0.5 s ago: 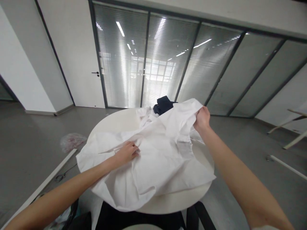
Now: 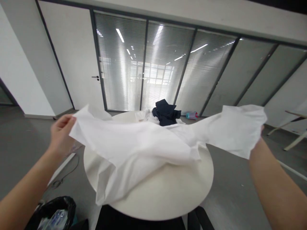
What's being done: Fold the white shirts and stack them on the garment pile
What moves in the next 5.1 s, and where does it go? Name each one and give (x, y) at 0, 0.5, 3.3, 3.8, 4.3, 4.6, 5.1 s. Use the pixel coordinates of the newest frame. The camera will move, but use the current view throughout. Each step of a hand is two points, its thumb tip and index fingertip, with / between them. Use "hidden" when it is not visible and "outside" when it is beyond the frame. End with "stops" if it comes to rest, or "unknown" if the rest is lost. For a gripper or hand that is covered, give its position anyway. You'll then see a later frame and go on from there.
white shirt: (149, 146) (150, 173) (141, 120) (123, 118) (127, 114) (129, 113) (129, 111)
dark navy garment: (166, 113) (166, 113) (150, 145) (140, 138) (146, 131) stops
white shirt: (145, 116) (145, 116) (123, 137) (108, 141) (120, 138) (106, 127) (106, 127)

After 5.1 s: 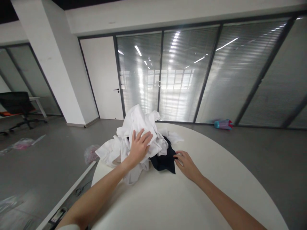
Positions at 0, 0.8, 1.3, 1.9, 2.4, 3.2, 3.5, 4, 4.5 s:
white shirt: (141, 131) (141, 129) (140, 132) (141, 131) (144, 133) (133, 135) (135, 132) stops
dark navy garment: (164, 159) (164, 159) (164, 159) (164, 159) (164, 159) (162, 154) stops
white shirt: (118, 153) (118, 153) (118, 153) (118, 153) (118, 153) (112, 151) (126, 158) (123, 153) (123, 153)
left hand: (147, 143)/(153, 136) (149, 144)/(153, 135) (148, 140)/(147, 131) (155, 129)/(157, 127) (142, 122)/(145, 116) (131, 145)/(127, 134) (128, 143)/(127, 133) (172, 214)/(182, 190) (169, 213)/(181, 190)

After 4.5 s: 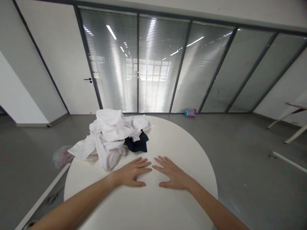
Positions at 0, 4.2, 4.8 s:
white shirt: (111, 127) (145, 155) (147, 163)
right hand: (160, 187)/(153, 167) (180, 134)/(180, 134) (187, 139)/(186, 131)

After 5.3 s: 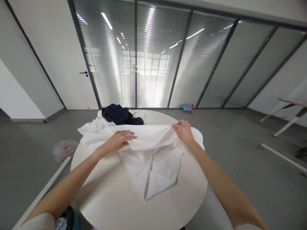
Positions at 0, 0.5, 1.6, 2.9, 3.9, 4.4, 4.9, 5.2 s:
white shirt: (149, 152) (146, 158) (139, 181) (130, 177) (144, 172) (146, 172) (159, 165) (161, 169)
left hand: (126, 142)/(137, 138) (128, 183)/(141, 175) (136, 136)/(135, 139) (114, 130)/(116, 121) (126, 121)/(125, 124) (128, 123)/(129, 123) (141, 121)/(141, 118) (160, 135)/(162, 134)
right hand: (174, 125)/(172, 127) (196, 124)/(193, 126) (144, 164)/(138, 155) (158, 154)/(158, 152) (234, 144)/(233, 146) (180, 143)/(181, 139) (200, 134)/(201, 138) (201, 146)/(205, 152)

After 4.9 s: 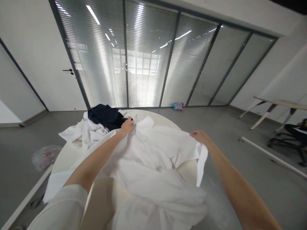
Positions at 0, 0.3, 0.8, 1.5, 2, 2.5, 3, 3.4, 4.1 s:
white shirt: (151, 166) (153, 170) (153, 171) (140, 174) (136, 193) (135, 193) (138, 208) (145, 194) outside
left hand: (132, 121)/(132, 119) (152, 135)/(153, 133) (165, 163)/(167, 157) (92, 207)/(102, 191) outside outside outside outside unknown
right hand: (189, 132)/(191, 136) (191, 143)/(194, 149) (199, 161)/(201, 163) (179, 154)/(175, 153) outside outside (209, 223)/(208, 216) outside outside

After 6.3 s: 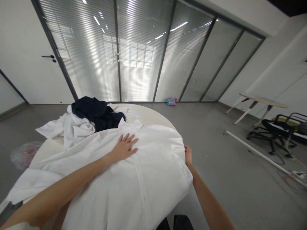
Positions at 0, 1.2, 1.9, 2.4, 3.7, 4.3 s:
white shirt: (132, 176) (137, 172) (134, 172) stops
left hand: (137, 150)/(138, 140) (138, 154)/(140, 142) (32, 183)/(41, 175) outside outside (127, 142)/(127, 133)

